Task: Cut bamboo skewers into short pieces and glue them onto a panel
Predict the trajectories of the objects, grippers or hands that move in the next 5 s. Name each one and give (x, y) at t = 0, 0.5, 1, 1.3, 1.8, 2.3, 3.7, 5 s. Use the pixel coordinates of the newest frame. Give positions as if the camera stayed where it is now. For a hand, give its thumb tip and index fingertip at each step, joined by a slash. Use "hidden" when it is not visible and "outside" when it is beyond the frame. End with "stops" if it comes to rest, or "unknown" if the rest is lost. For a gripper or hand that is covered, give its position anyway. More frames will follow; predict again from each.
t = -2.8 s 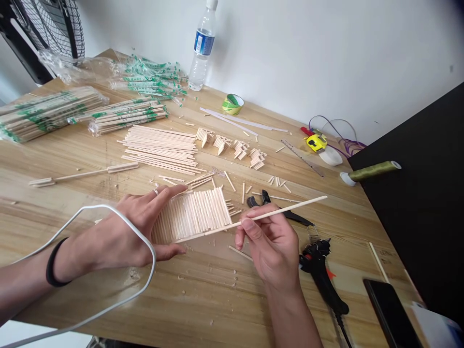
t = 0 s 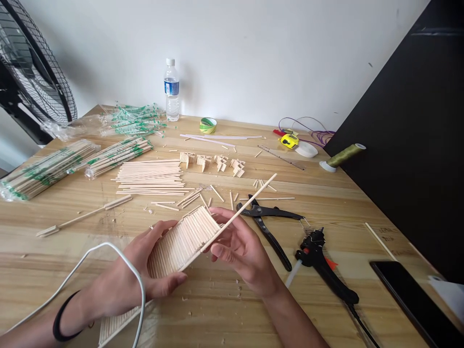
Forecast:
bamboo stick panel with long edge skewer: (165, 259) (167, 260) (167, 260) (167, 259) (167, 260) (167, 260) (157, 275) (158, 274)
left hand: (181, 270)/(178, 227) (182, 273)/(178, 228) (182, 270)/(178, 226) (181, 268)/(178, 225) (182, 271)/(179, 224) (181, 271)/(179, 224) (177, 298)/(196, 262) (187, 293)/(203, 300)
right hand: (210, 249)/(208, 212) (206, 253)/(208, 217) (208, 252)/(208, 217) (233, 230)/(221, 211) (239, 221)/(237, 224) (239, 222)/(237, 226) (227, 310)/(223, 312) (220, 302)/(213, 298)

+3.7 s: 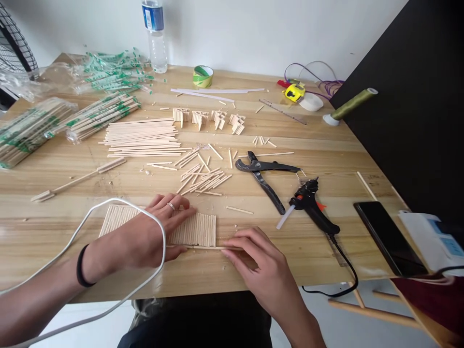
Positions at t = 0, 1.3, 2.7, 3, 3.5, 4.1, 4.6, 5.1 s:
black hot glue gun: (310, 205) (310, 205) (272, 286) (236, 291) (232, 289) (235, 288) (238, 285) (239, 285)
left hand: (182, 242)/(196, 213) (190, 237)/(205, 241) (186, 243)/(201, 240) (187, 239)/(198, 239) stops
right hand: (227, 246)/(224, 247) (220, 241)/(214, 239) (243, 279)/(250, 281) (218, 285)/(231, 295) (214, 283)/(231, 295) (219, 281)/(234, 294) (221, 279)/(237, 294) (222, 280)/(238, 295)

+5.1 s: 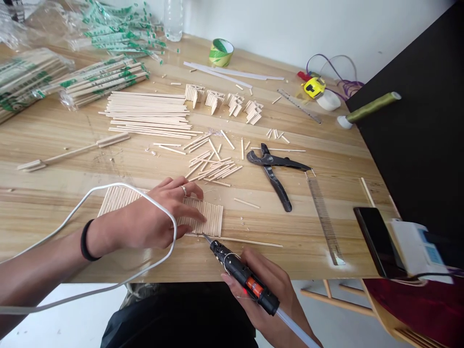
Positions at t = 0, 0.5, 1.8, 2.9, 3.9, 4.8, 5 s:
bamboo stick panel with long edge skewer: (162, 211) (162, 213) (160, 211) (165, 215) (172, 217) (167, 215) (165, 214)
black hot glue gun: (244, 276) (267, 275) (252, 267) (350, 257) (384, 270) (360, 264) (360, 263)
left hand: (191, 227)/(203, 227) (190, 227)/(203, 226) (193, 214)/(198, 219) (201, 208)/(211, 207) (223, 210)/(230, 231) (220, 219)/(224, 227) (223, 219)/(223, 227)
right hand: (226, 271)/(242, 286) (241, 274)/(254, 281) (235, 273)/(237, 248) (311, 243)/(288, 248) (325, 244)/(300, 245) (305, 246)/(292, 243) (316, 250)/(291, 247)

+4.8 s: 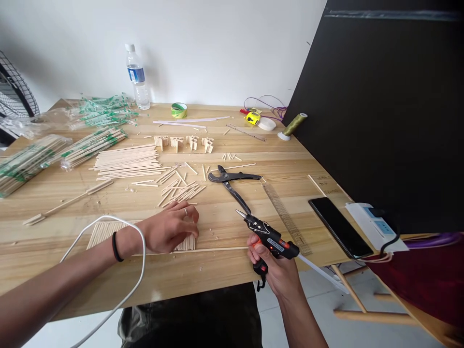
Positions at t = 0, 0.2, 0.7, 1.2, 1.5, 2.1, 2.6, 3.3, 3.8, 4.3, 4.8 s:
black hot glue gun: (270, 240) (268, 239) (235, 261) (224, 261) (223, 260) (218, 255) (217, 251) (220, 245) (218, 241) (219, 238) (219, 234)
left hand: (190, 234)/(196, 240) (192, 233)/(195, 240) (193, 234)/(195, 241) (191, 234)/(196, 241) (191, 234)/(196, 242) (190, 233)/(197, 239) (188, 232)/(202, 229) (188, 233)/(201, 229) (187, 233)/(201, 229) (187, 233)/(202, 225) (187, 233)/(204, 219)
right hand: (254, 241)/(251, 243) (259, 241)/(250, 246) (231, 272)/(235, 272) (220, 277)/(231, 272) (218, 276)/(231, 273) (210, 268)/(227, 272) (211, 260)/(224, 264) (213, 249)/(223, 260) (207, 246)/(225, 256) (208, 243)/(222, 251) (209, 239)/(226, 247)

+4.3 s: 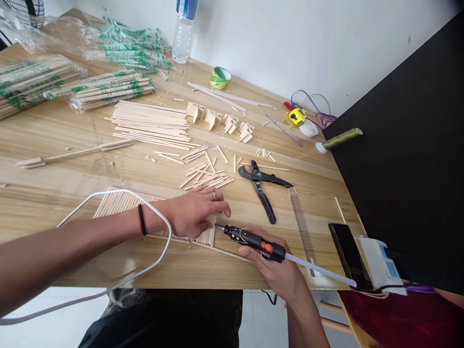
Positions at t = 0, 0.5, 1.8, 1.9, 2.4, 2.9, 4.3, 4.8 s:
black hot glue gun: (254, 244) (253, 238) (257, 235) (257, 236) (282, 234) (302, 214) (305, 219) (305, 219)
left hand: (205, 222)/(225, 219) (205, 222)/(228, 213) (203, 218)/(230, 206) (200, 217)/(231, 204) (198, 216)/(230, 205) (201, 215)/(210, 214) (195, 218)/(214, 216) (196, 219)/(212, 215)
right hand: (233, 243)/(242, 253) (234, 238)/(248, 249) (237, 238)/(248, 246) (238, 238)/(247, 246) (258, 235)/(269, 239) (302, 217)/(306, 213) (221, 244)/(222, 217) (216, 245)/(214, 213)

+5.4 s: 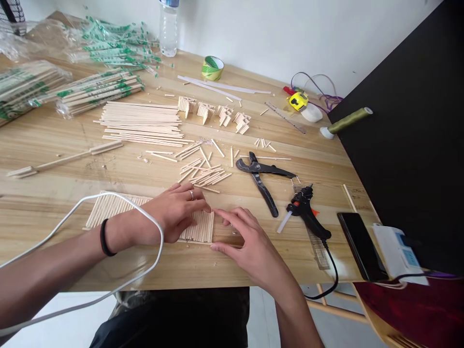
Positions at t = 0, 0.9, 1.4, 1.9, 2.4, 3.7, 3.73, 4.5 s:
left hand: (191, 219)/(208, 214) (191, 217)/(207, 214) (190, 217)/(209, 213) (191, 216)/(207, 211) (191, 216)/(208, 211) (193, 216)/(217, 207) (193, 216)/(217, 207) (192, 216)/(212, 213)
right hand: (213, 242)/(209, 212) (223, 239)/(221, 249) (220, 240)/(220, 250) (221, 240)/(220, 250) (221, 240)/(220, 251) (218, 241)/(210, 227) stops

